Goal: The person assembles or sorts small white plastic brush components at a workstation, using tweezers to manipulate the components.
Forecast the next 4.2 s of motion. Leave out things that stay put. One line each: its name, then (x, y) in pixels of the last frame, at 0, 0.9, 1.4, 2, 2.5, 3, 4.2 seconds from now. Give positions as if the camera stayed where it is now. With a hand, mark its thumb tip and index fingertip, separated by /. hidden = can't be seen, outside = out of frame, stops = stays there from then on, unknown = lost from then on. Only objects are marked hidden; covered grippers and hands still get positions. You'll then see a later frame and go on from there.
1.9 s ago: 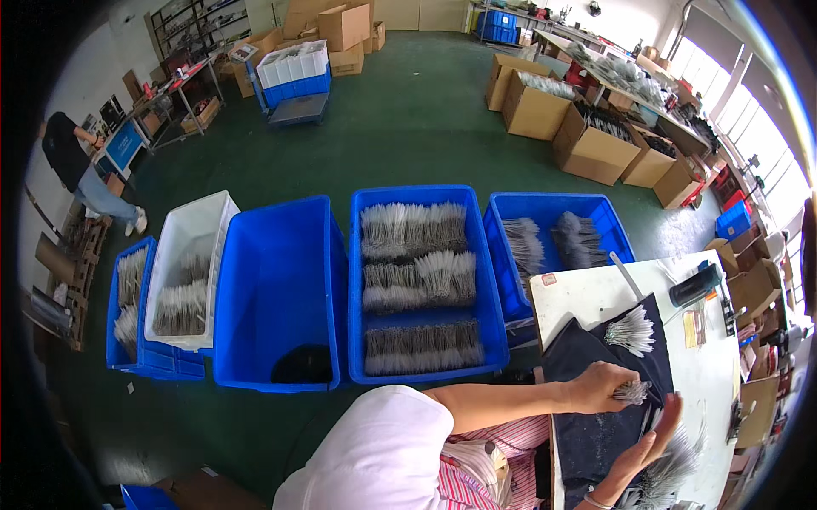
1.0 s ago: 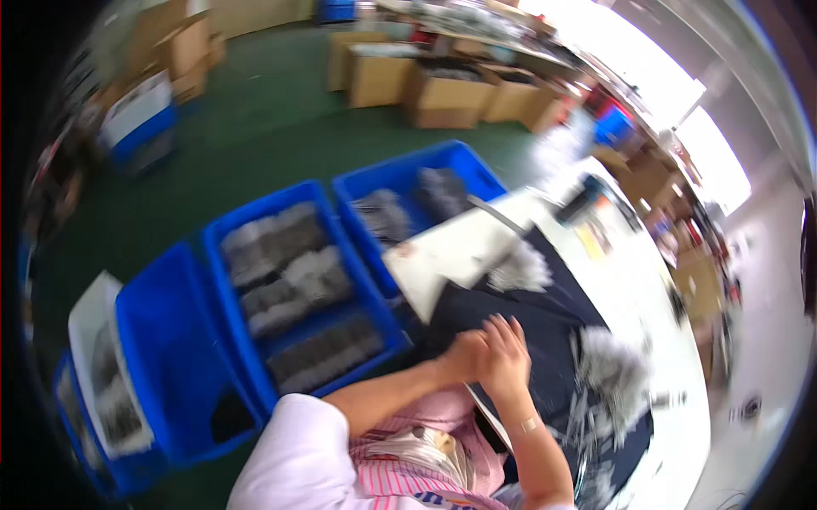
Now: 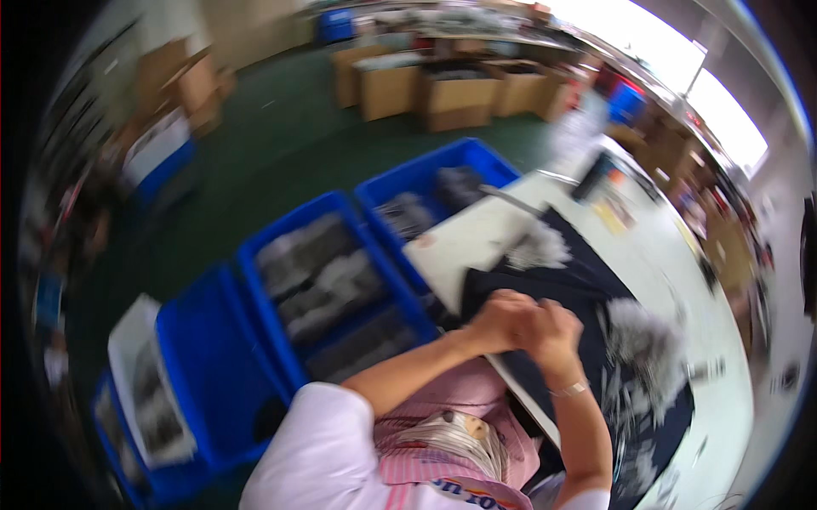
empty blue plastic bin: (220, 367) (216, 368) (223, 378) (236, 400) (235, 395) (232, 394) (263, 381)
left hand: (531, 338)/(536, 320) (267, 413)/(262, 411) (289, 464)/(288, 460) (293, 478)/(294, 469) (254, 399)/(255, 397) (285, 383)/(281, 384) (541, 389)/(537, 369)
right hand: (521, 325)/(531, 321) (532, 296)/(541, 312) (538, 296)/(546, 309) (537, 292)/(545, 306) (538, 294)/(546, 308) (533, 304)/(542, 317) (537, 371)/(526, 359)

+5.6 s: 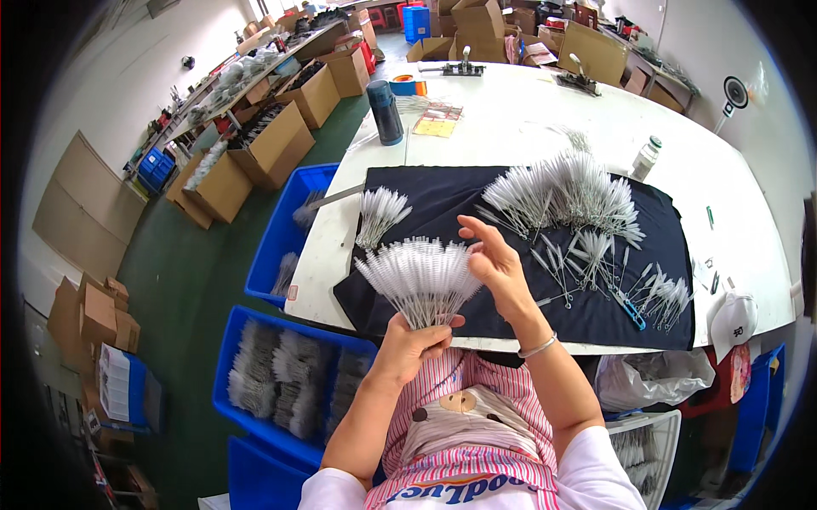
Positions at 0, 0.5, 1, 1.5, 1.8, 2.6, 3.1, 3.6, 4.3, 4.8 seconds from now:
bundle of white wire brushes: (421, 280) (419, 279) (412, 282) (413, 282) (414, 281) (393, 287) (379, 287) (401, 283) (423, 277) (434, 276)
single white wire brush: hidden hidden hidden hidden hidden hidden (410, 272) (449, 248) hidden hidden
left hand: (449, 329)/(450, 311) (442, 326)/(436, 311) (446, 327)/(431, 314) (444, 328)/(435, 306) (438, 324)/(426, 297) (421, 329)/(407, 320) (409, 328)/(408, 320) (427, 327)/(420, 316) (445, 322)/(438, 312) (457, 321)/(444, 299)
right hand: (470, 257)/(463, 228) (480, 243)/(474, 232) (440, 270)/(436, 229) (457, 263)/(430, 242) (458, 260)/(429, 227) (433, 254)/(414, 224) (420, 251)/(416, 246) (460, 219)/(459, 216) (675, 261)/(676, 250) (466, 255)/(442, 220)

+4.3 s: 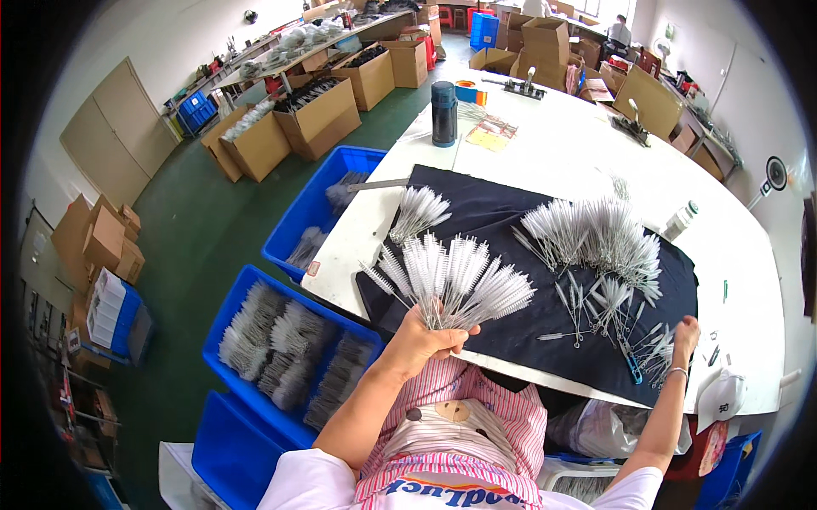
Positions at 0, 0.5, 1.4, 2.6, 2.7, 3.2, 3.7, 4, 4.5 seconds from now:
bundle of white wire brushes: (449, 284) (461, 286) (457, 302) (487, 281) (490, 280) (484, 281) (439, 283) (432, 298) (358, 277)
small bundle of white wire brushes: (419, 213) (419, 213) (419, 213) (417, 205) (417, 203) (369, 186) hidden hidden hidden
left hand: (465, 334)/(460, 322) (475, 335)/(467, 310) (463, 335)/(453, 313) (415, 230)/(397, 201) (413, 227)/(397, 203) (382, 201)/(379, 197) (445, 320)/(445, 283) (459, 343)/(450, 293) (383, 281)/(382, 263)
right hand: (683, 324)/(686, 314) (510, 277)/(494, 238) (452, 356)/(499, 269) (520, 280)/(476, 249) (531, 281)/(477, 248) (521, 280)/(471, 252) (436, 300)/(477, 254) (475, 315)/(471, 261) (368, 298)/(371, 265)

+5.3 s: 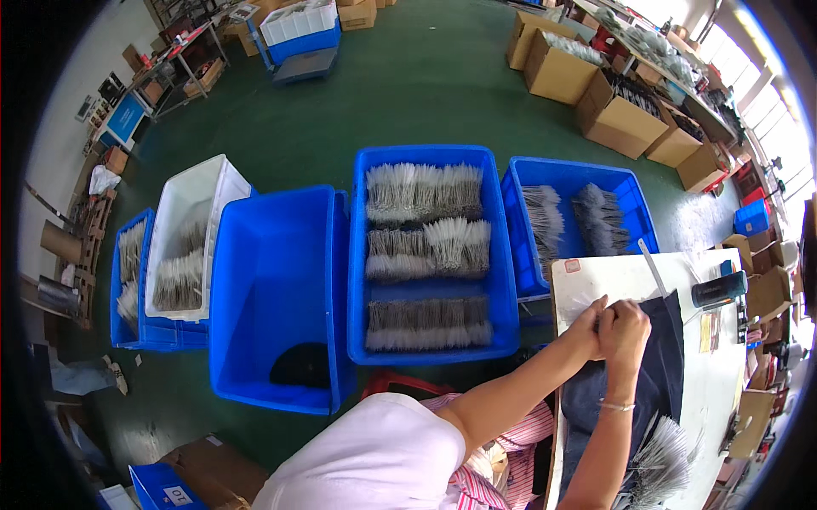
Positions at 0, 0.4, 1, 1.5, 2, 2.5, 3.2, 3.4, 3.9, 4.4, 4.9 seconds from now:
bundle of white wire brushes: (583, 312) (550, 354) (366, 229) (404, 236) (408, 235) hidden hidden hidden hidden hidden hidden
left hand: (604, 296)/(616, 307) (529, 393)/(544, 376) (381, 235)/(373, 230) (421, 243)/(382, 237) (416, 254)/(392, 248) (466, 270)/(435, 261) (546, 242)/(530, 228) (527, 217)/(515, 202) (588, 480)/(580, 485) (590, 468)/(577, 472) (602, 487)/(587, 475)
right hand: (607, 307)/(609, 315) (508, 390)/(536, 370) (514, 323)/(542, 276) (519, 333)/(544, 289) (534, 323)/(543, 290) (534, 316)/(545, 291) (531, 342)/(545, 331) (561, 448)/(569, 444) outside (600, 488)/(596, 505) (593, 496)/(593, 502)

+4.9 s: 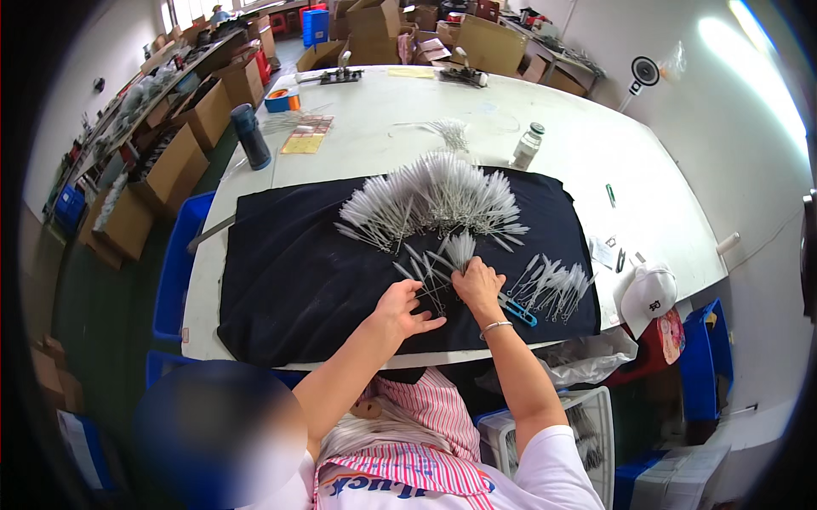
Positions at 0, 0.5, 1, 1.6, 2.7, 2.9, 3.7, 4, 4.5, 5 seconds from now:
small bunch of white wire brushes: (460, 255) (459, 262) (425, 259) (443, 246) (386, 308) (417, 304) (407, 314) (403, 319) (393, 315) (372, 323)
left hand: (421, 284)/(419, 293) (415, 289)/(420, 304) (405, 305)/(407, 306) (387, 362)/(378, 344) (430, 315)/(445, 296) (432, 297)/(432, 288) (437, 296)/(436, 289) (430, 322)/(424, 320) (384, 350)/(376, 313) (388, 372)/(398, 375)
right hand: (455, 277)/(470, 272) (459, 285)/(470, 283) (415, 287)/(441, 279) (432, 263)/(450, 270) (425, 323)/(429, 332) (427, 289)/(438, 261) (403, 264)/(408, 255) (450, 286)/(425, 305) (401, 299)/(385, 298) (380, 263)/(337, 266)

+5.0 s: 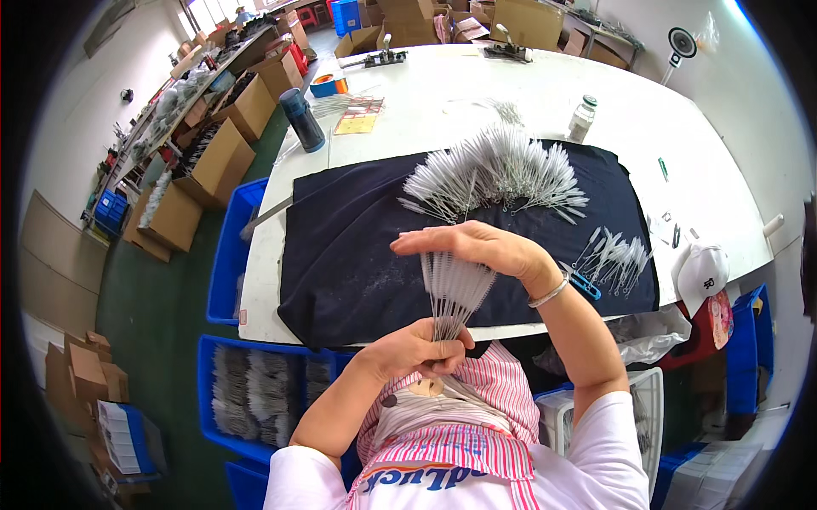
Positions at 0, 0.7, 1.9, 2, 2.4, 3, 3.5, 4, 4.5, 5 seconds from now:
small bunch of white wire brushes: (454, 291) (409, 265) (432, 277) (433, 277) (424, 267) (292, 242) (297, 253) stops
single white wire brush: hidden hidden (461, 250) (492, 249) (567, 268) (561, 260) stops
left hand: (465, 342)/(473, 347) (429, 303)/(439, 302) (447, 318)/(459, 318) (449, 317)/(458, 315) (438, 302)/(443, 290) (289, 262)/(280, 260) (358, 233)/(339, 225) (452, 194)/(450, 194) (459, 189)/(459, 191) (454, 194)/(450, 197)
right hand: (467, 227)/(417, 234) (439, 290)/(435, 283) (457, 276)/(449, 277) (487, 255)/(480, 259) (569, 270)/(574, 267) (541, 238)/(538, 243) (481, 197)/(487, 194) (465, 204)/(473, 188) (465, 198)/(466, 189) (467, 192)/(480, 182)

